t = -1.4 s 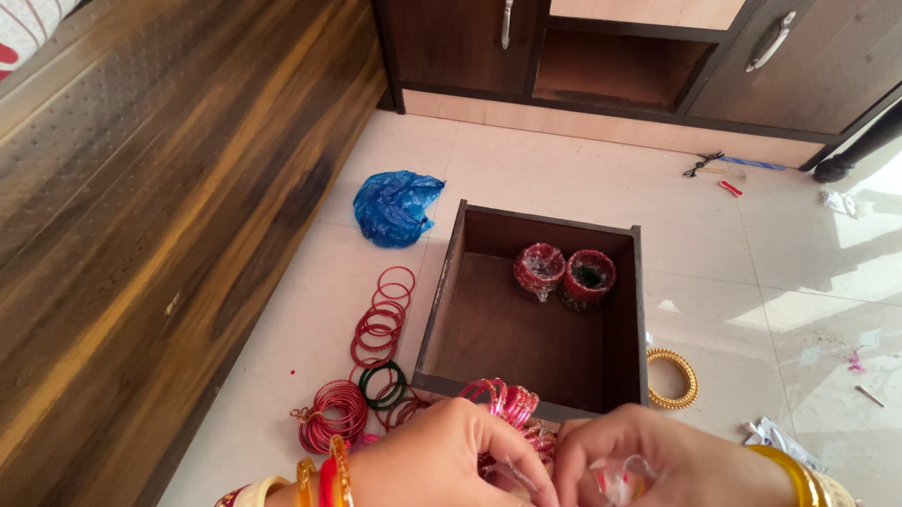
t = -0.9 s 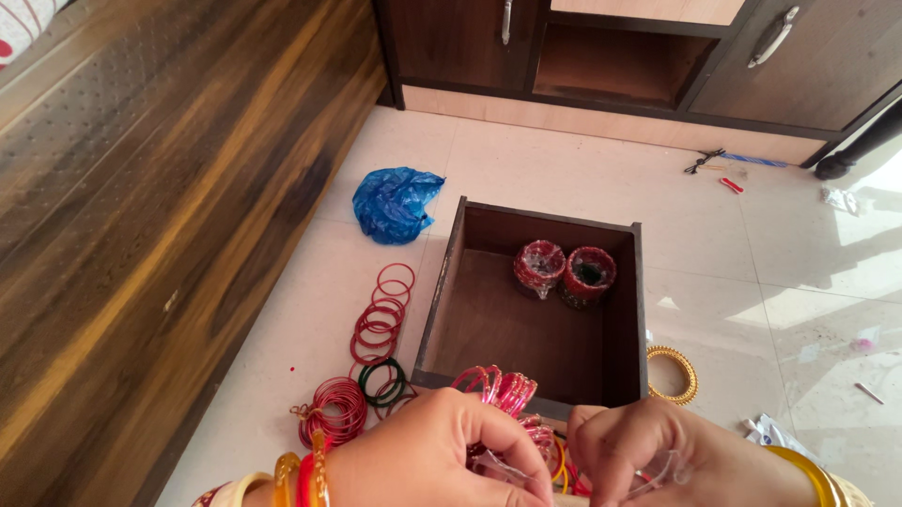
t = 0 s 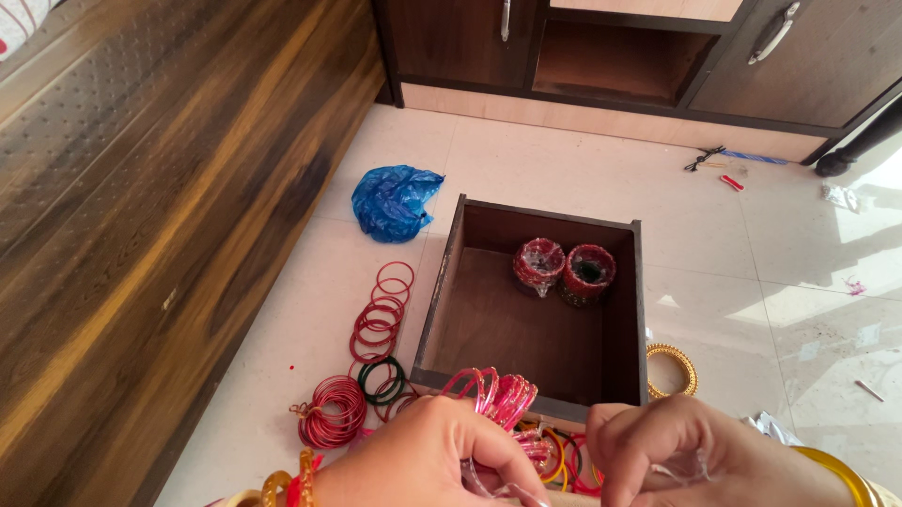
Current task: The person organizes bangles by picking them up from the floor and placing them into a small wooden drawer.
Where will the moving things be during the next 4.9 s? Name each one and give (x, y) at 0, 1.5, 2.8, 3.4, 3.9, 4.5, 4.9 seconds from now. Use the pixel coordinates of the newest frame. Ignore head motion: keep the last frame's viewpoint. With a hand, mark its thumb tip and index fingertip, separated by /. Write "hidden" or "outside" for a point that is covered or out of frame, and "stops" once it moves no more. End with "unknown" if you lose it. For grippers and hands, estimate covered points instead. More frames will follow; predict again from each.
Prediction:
stack of pink glittery bangles: (493, 399) (423, 405) (488, 346) (482, 362) (490, 376) (493, 367) (500, 375)
clear plastic bag: (606, 487) (563, 389) (537, 401) (537, 417) (555, 445) (564, 444) (565, 458)
left hand: outside (414, 317)/(468, 363) (522, 370)/(525, 394) (531, 401)/(521, 406) (542, 411)/(525, 425) (551, 419)/(526, 427) (559, 422)/(536, 435)
right hand: outside (624, 477)/(578, 488) (539, 373)/(523, 340) (547, 396)/(549, 376) (547, 406)/(541, 381) (559, 405)/(546, 372) (563, 408)/(579, 400)

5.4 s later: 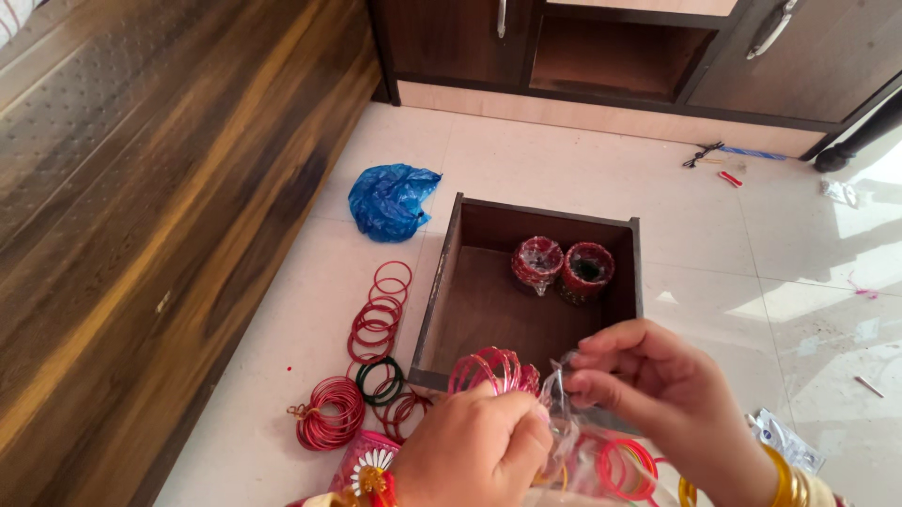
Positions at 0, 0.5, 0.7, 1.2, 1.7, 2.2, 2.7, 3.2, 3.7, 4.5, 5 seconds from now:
stack of pink glittery bangles: (492, 376) (467, 362) (464, 384) (435, 360) (419, 370) (412, 350) (416, 411) (452, 390) (476, 398) (544, 499) (539, 504)
clear plastic bag: (568, 441) (530, 403) (549, 358) (550, 356) (550, 377) (551, 383) (553, 385) (559, 392) (563, 383) (530, 390) (512, 407)
left hand: (539, 421)/(530, 428) (503, 388)/(502, 430) (466, 355)/(493, 386) (466, 375)/(487, 403) (463, 384)/(457, 409) (420, 379)/(416, 282) (435, 448)/(439, 326) (475, 442)/(466, 312) (493, 447)/(487, 315) outside outside/(616, 482)
right hand: (597, 381)/(592, 351) (671, 299)/(586, 304) (640, 337)/(598, 336) (596, 368)/(565, 357) (595, 404)/(578, 366) (591, 403)/(574, 340) (587, 428)/(554, 361) (580, 435)/(545, 366) (583, 422)/(549, 360) (566, 479)/(512, 440) (593, 506)/(544, 451)

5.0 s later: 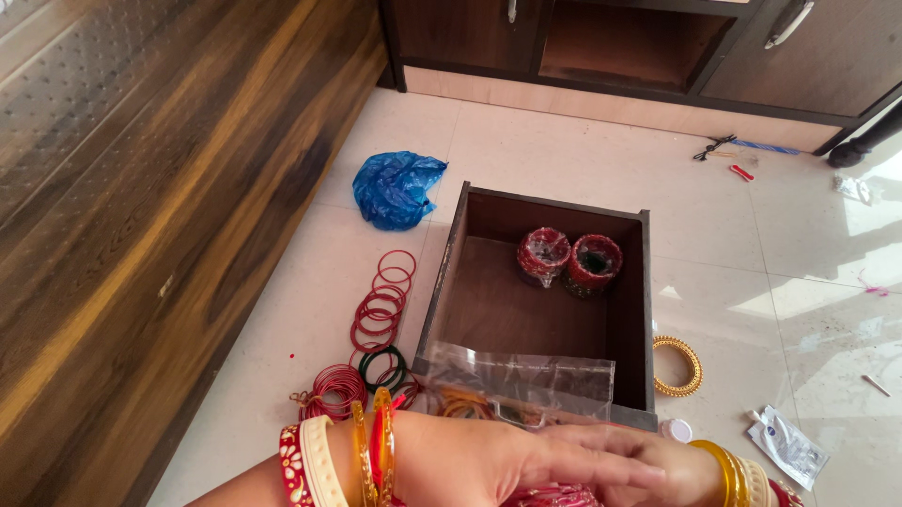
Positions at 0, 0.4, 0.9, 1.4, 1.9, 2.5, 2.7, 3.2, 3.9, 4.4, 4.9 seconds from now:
stack of pink glittery bangles: (552, 497) (555, 497) (551, 494) (547, 474) (530, 360) (521, 376) (524, 380) (546, 386) (551, 457) (544, 453) (541, 436)
clear plastic bag: (519, 397) (521, 399) (519, 398) (523, 383) (562, 326) (570, 331) (570, 331) (568, 335) (560, 360) (546, 364) (539, 367)
left hand: outside/(632, 477) outside/(635, 473) outside/(630, 468) outside/(622, 406) (566, 376)/(516, 280) (551, 377)/(510, 306) (536, 375)/(515, 311) (553, 385)/(525, 308) outside/(575, 505) outside/(584, 376) (569, 497)/(572, 402)
right hand: (599, 498)/(549, 441) (590, 503)/(544, 465) (603, 502)/(534, 479) (576, 431)/(525, 423) (567, 410)/(567, 333) (570, 474)/(568, 361) (574, 474)/(570, 379) (573, 476)/(580, 346) (619, 437)/(552, 364) (620, 467)/(547, 385) outside/(543, 375)

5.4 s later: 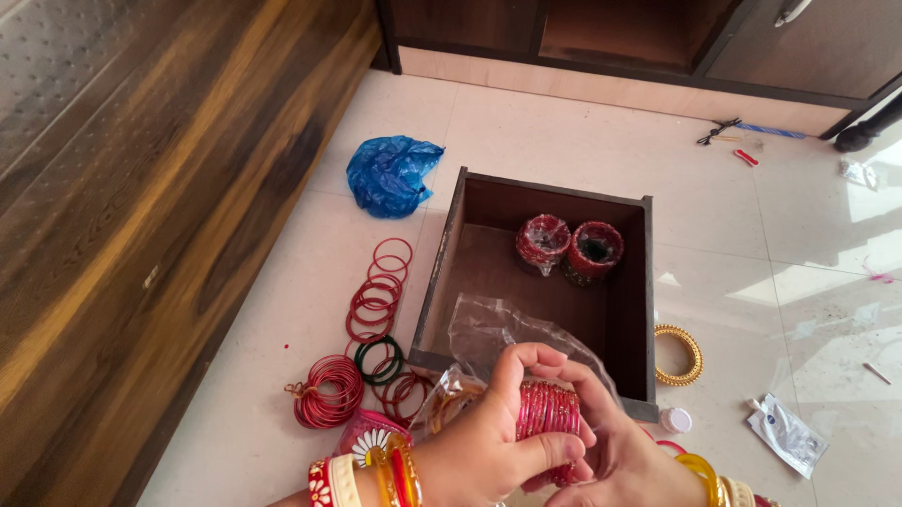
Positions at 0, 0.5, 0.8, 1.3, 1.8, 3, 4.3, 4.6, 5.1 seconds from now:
stack of pink glittery bangles: (545, 424) (549, 440) (550, 443) (553, 432) (564, 418) (637, 333) (600, 349) (603, 356) (594, 389)
clear plastic bag: (517, 359) (535, 373) (532, 375) (518, 371) (511, 368) (596, 292) (589, 317) (593, 319) (591, 368)
left hand: (575, 448)/(564, 369) (577, 473)/(561, 394) (580, 467)/(549, 381) (580, 453)/(550, 391) (596, 434)/(563, 363) (580, 342)/(568, 287) (525, 325)/(576, 293) (528, 331)/(581, 306) (562, 315)/(615, 350)
right hand: (552, 505)/(540, 371) (591, 408)/(537, 389) (584, 440)/(538, 368) (545, 503)/(540, 383) (542, 469)/(551, 379) (630, 338)/(624, 299) (621, 357)/(649, 303) (602, 366)/(697, 293) (630, 431)/(609, 309)

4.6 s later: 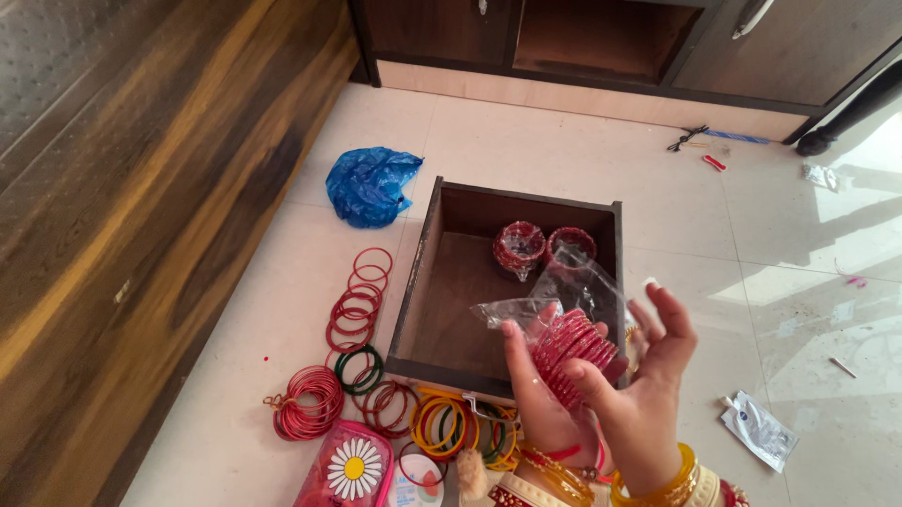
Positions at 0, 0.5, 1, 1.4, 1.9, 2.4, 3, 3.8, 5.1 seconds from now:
stack of pink glittery bangles: (574, 356) (567, 390) (571, 391) (572, 406) (571, 415) (602, 404) (594, 393) (593, 395) (580, 375)
clear plastic bag: (564, 321) (564, 368) (568, 374) (575, 381) (575, 384) (579, 384) (586, 399) (580, 392) (574, 367)
left hand: (502, 334)/(553, 309) (535, 318)/(587, 350) (550, 324)/(595, 348) (559, 333)/(617, 390) (551, 335)/(620, 354) (548, 331)/(618, 341) (564, 347)/(613, 362) (573, 352)/(597, 344) (534, 332)/(567, 320)
right hand: (570, 366)/(659, 293) (598, 428)/(577, 310) (551, 438)/(545, 308) (586, 445)/(519, 330) (590, 458)/(545, 318) (622, 438)/(585, 312) (604, 426)/(553, 301) (599, 426)/(542, 306) (571, 419)/(591, 351)

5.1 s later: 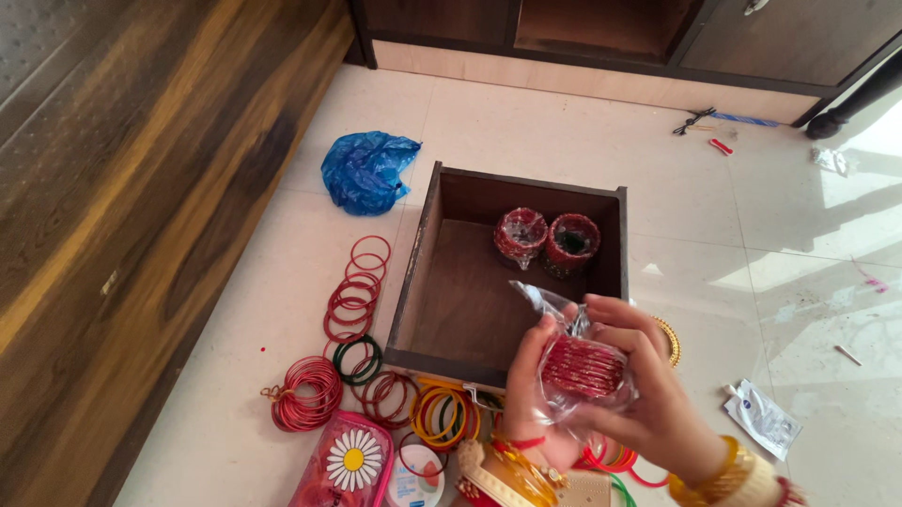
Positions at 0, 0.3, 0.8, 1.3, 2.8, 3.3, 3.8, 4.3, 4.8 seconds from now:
stack of pink glittery bangles: (582, 369) (583, 369) (592, 368) (607, 357) (576, 341) (578, 341) (575, 339) (560, 345) (562, 343)
clear plastic bag: (575, 361) (576, 362) (586, 370) (607, 359) (576, 341) (578, 341) (575, 339) (560, 343) (562, 340)
left hand: (534, 325)/(568, 312) (538, 323)/(571, 319) (548, 327)/(590, 323) (577, 330)/(595, 316) (555, 347)/(549, 304) (550, 330)/(542, 289) (557, 329)/(558, 298) (541, 338)/(518, 297) (555, 327)/(532, 305)
right hand: (573, 413)/(593, 344) (572, 396)/(578, 354) (578, 405)/(586, 295) (602, 359)/(607, 335) (579, 373)/(579, 310) (619, 336)/(599, 286) (595, 331)/(585, 309) (580, 347)/(579, 325) (597, 340)/(585, 327)

